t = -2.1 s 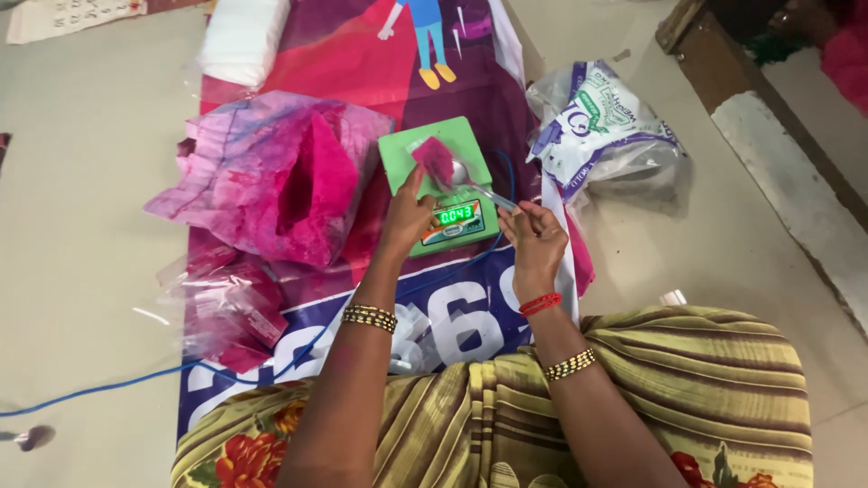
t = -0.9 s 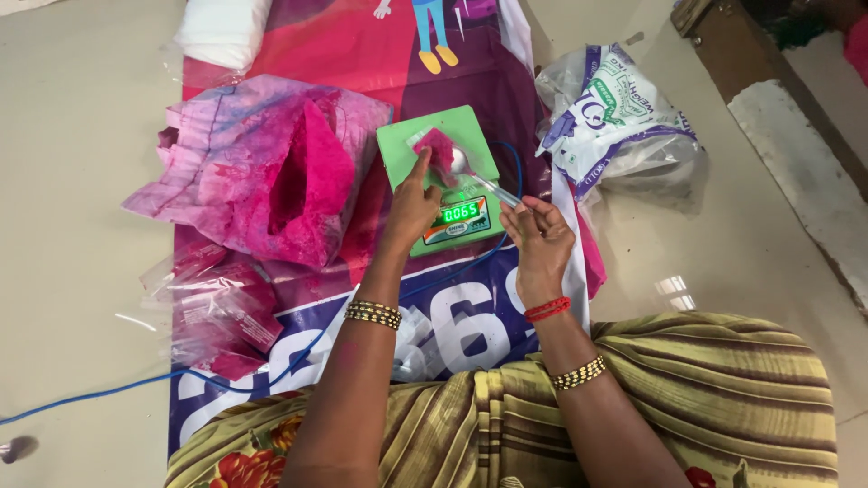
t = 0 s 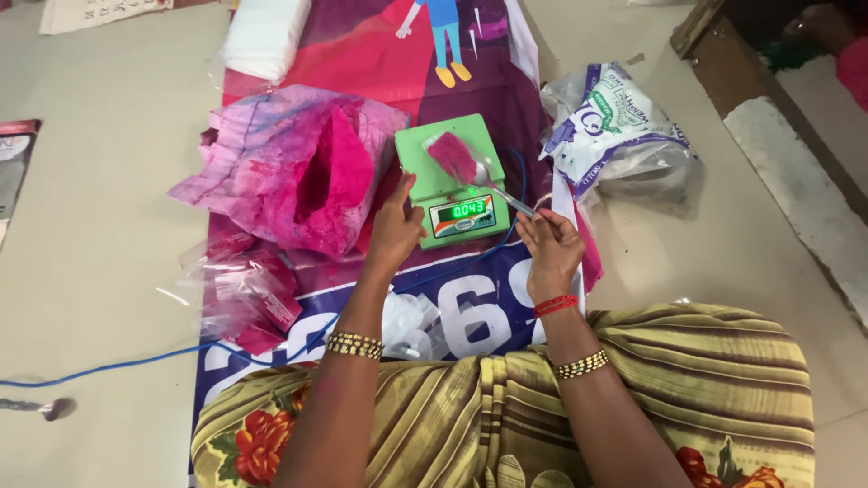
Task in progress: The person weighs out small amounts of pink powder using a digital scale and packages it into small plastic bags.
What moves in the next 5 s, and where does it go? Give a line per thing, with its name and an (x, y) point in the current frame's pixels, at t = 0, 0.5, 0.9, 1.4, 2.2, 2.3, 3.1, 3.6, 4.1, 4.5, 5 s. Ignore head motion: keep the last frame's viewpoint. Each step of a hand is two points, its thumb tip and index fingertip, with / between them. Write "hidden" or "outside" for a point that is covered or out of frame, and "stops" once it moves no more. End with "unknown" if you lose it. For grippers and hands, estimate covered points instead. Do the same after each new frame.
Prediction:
left hand: (421, 212)/(411, 173) (414, 245)/(406, 214) (417, 245)/(406, 212) (428, 233)/(421, 201) (446, 187)/(445, 147) (446, 189)/(446, 149) (444, 186)/(441, 148) (428, 196)/(418, 157) (409, 251)/(400, 217) (423, 249)/(414, 217) (439, 176)/(436, 136)
right hand: (538, 215)/(540, 212) (536, 217)/(539, 214) (535, 215)/(538, 213) (533, 210)/(534, 206) (527, 205)/(528, 203) (527, 206)/(528, 203) (523, 207)/(523, 201) (532, 214)/(533, 210) (536, 222)/(536, 217) (533, 217)/(534, 213) (527, 210)/(527, 205)

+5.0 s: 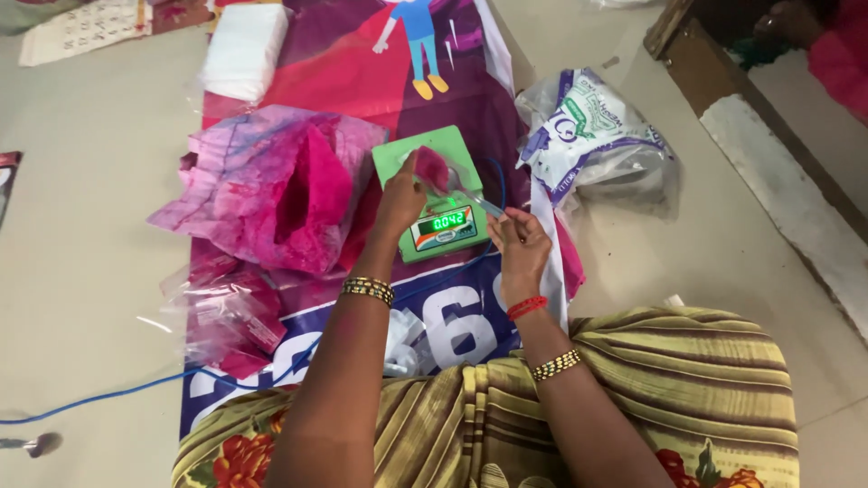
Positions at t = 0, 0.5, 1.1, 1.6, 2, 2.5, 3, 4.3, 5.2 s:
metal spoon: (475, 198) (474, 197) (477, 198) (477, 201) (479, 203) (476, 198) (475, 200) (480, 212) (492, 232)
left hand: (419, 186)/(415, 146) (425, 189)/(423, 153) (408, 197)/(403, 155) (397, 242)/(387, 206) (405, 229)/(395, 193) (421, 196)/(413, 162) (423, 203)/(420, 167) (421, 269)/(416, 241) (414, 260)/(416, 248)
right hand: (506, 217)/(506, 212) (501, 214)/(501, 210) (507, 218)/(508, 213) (509, 221)/(510, 217) (508, 220)/(508, 216) (503, 216)/(503, 211) (501, 213)/(502, 209) (515, 232)/(515, 227) (533, 254)/(533, 249)

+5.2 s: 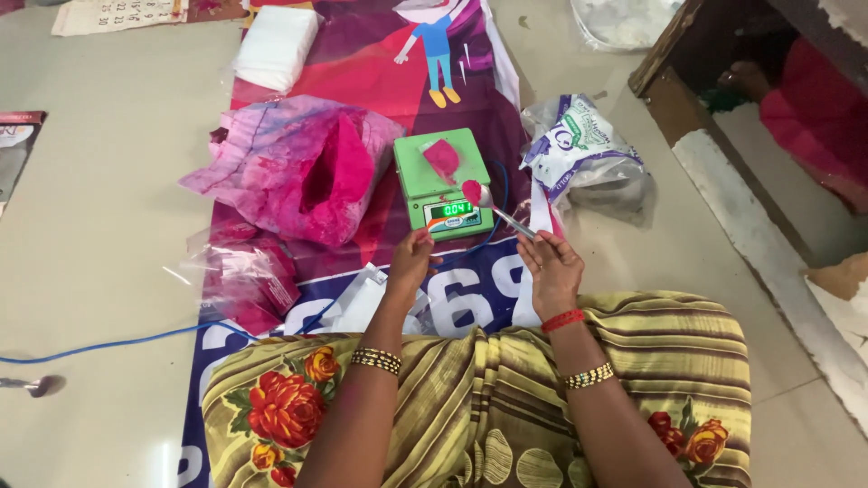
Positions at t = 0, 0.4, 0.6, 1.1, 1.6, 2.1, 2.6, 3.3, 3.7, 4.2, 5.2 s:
metal spoon: (506, 217) (463, 219) (414, 201) (321, 163) (369, 201) (503, 210) (481, 171) (476, 165) (479, 176) (485, 179) (491, 193)
left hand: (431, 239)/(432, 231) (383, 235)/(378, 224) (368, 239)/(362, 228) (362, 240)/(358, 228) (369, 246)/(358, 235) (389, 257)/(379, 242) (415, 219)/(410, 205) (437, 181)/(428, 163) (438, 183)/(429, 164) (434, 185)/(424, 165) (400, 241)/(390, 221)
right hand: (540, 237)/(541, 235) (515, 239)/(512, 233) (474, 221)/(466, 212) (353, 179)/(350, 168) (405, 210)/(405, 204) (549, 221)/(553, 216) (509, 188)/(509, 181) (499, 183)/(502, 176) (506, 188)/(508, 184) (514, 192)/(515, 190) (525, 207)/(527, 205)

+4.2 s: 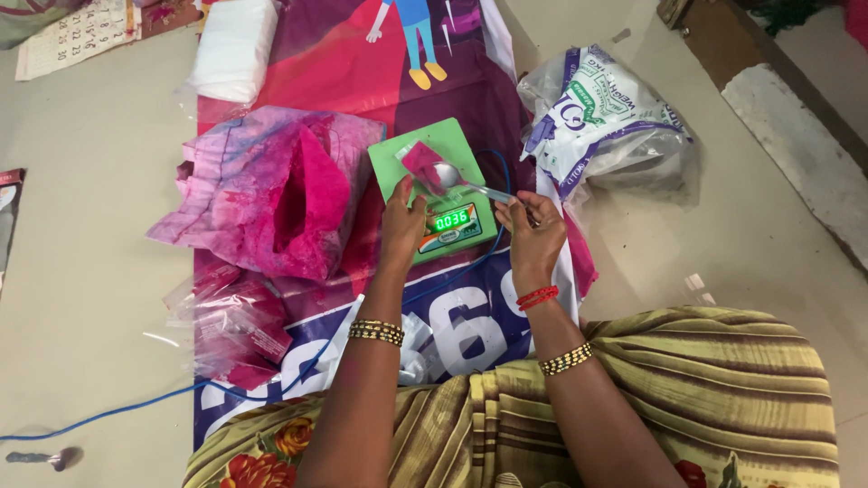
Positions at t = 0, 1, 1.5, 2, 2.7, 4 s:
metal spoon: (477, 188) (489, 200) (464, 222) (315, 199) (313, 212) (313, 212)
small clear bag of pink powder: (425, 165) (417, 167) (417, 167) (417, 167) (417, 167) (297, 322)
bunch of filled pink powder packets: (233, 324) (233, 324) (233, 324) (233, 324) (233, 324) (209, 331)
left hand: (422, 198)/(409, 175) (392, 268)/(381, 244) (358, 272)/(350, 253) (357, 274)/(342, 259) (344, 278)/(328, 258) (151, 379)/(148, 370)
right hand: (514, 199)/(516, 195) (529, 217)/(532, 212) (509, 241)/(512, 238) (319, 199)/(319, 190) (464, 177)/(459, 157) (298, 291)/(294, 294)

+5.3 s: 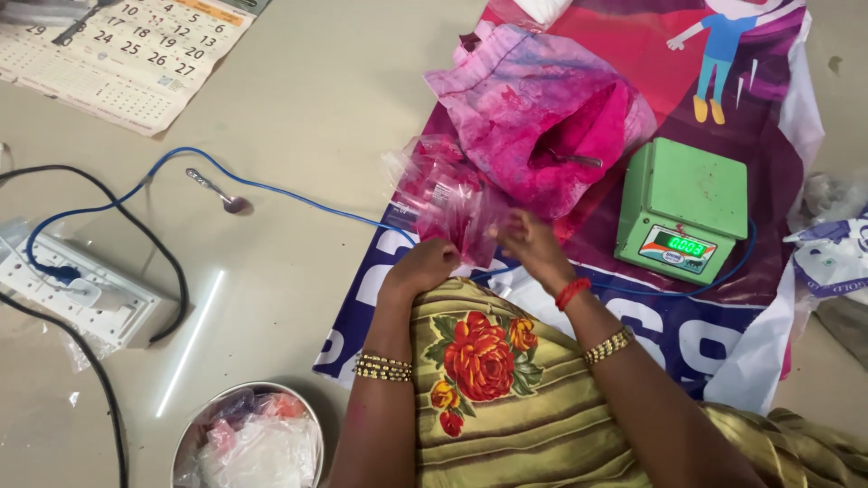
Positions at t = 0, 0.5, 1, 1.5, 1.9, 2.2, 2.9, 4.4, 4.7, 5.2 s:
bunch of filled pink powder packets: (441, 197) (443, 203) (441, 195) (443, 195) (472, 207) (487, 227) stops
small empty clear plastic bag: hidden hidden hidden hidden hidden hidden (676, 343) (773, 410) (853, 458) outside
left hand: (459, 261)/(455, 258) (436, 240)/(420, 226) (420, 211)/(411, 199) (413, 217)/(404, 199) (453, 221)/(440, 193) (584, 264)/(580, 237) (676, 360)/(666, 333) (769, 405)/(781, 372) outside outside
right hand: (489, 233)/(506, 209) (472, 268)/(486, 220) (459, 253)/(479, 204) (471, 264)/(493, 219) (600, 309)/(610, 297) (581, 322)/(596, 315) (675, 349)/(690, 341) (776, 425)/(788, 412) (837, 457)/outside outside

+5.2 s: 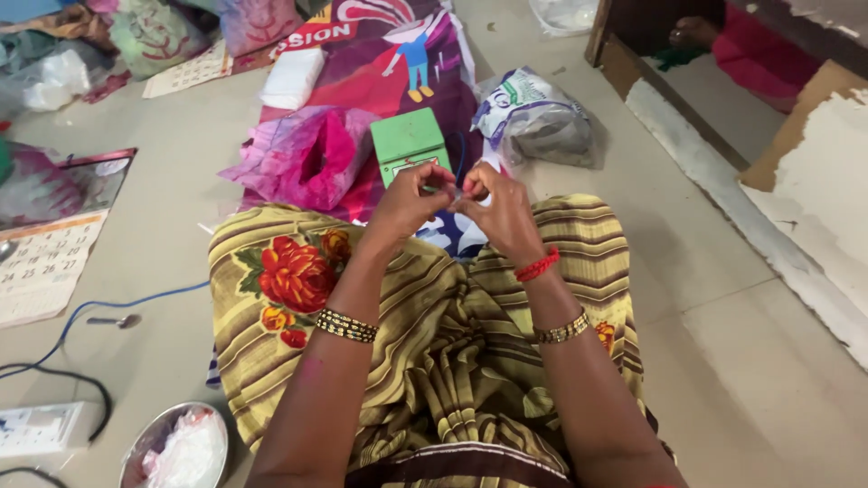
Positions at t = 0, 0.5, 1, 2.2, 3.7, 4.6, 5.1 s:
small empty clear plastic bag: (456, 197) (448, 199) (428, 205) (433, 210) (462, 247) (451, 244) (365, 194)
left hand: (451, 197)/(453, 185) (440, 196)/(441, 188) (428, 204)/(427, 197) (420, 202)/(413, 194) (436, 257)/(453, 232) (435, 247)/(443, 240) (352, 205)/(364, 188)
right hand: (453, 205)/(470, 189) (455, 204)/(459, 193) (436, 211)/(429, 202) (450, 210)/(441, 202) (464, 280)/(457, 266) (465, 277)/(458, 272) (386, 201)/(372, 187)

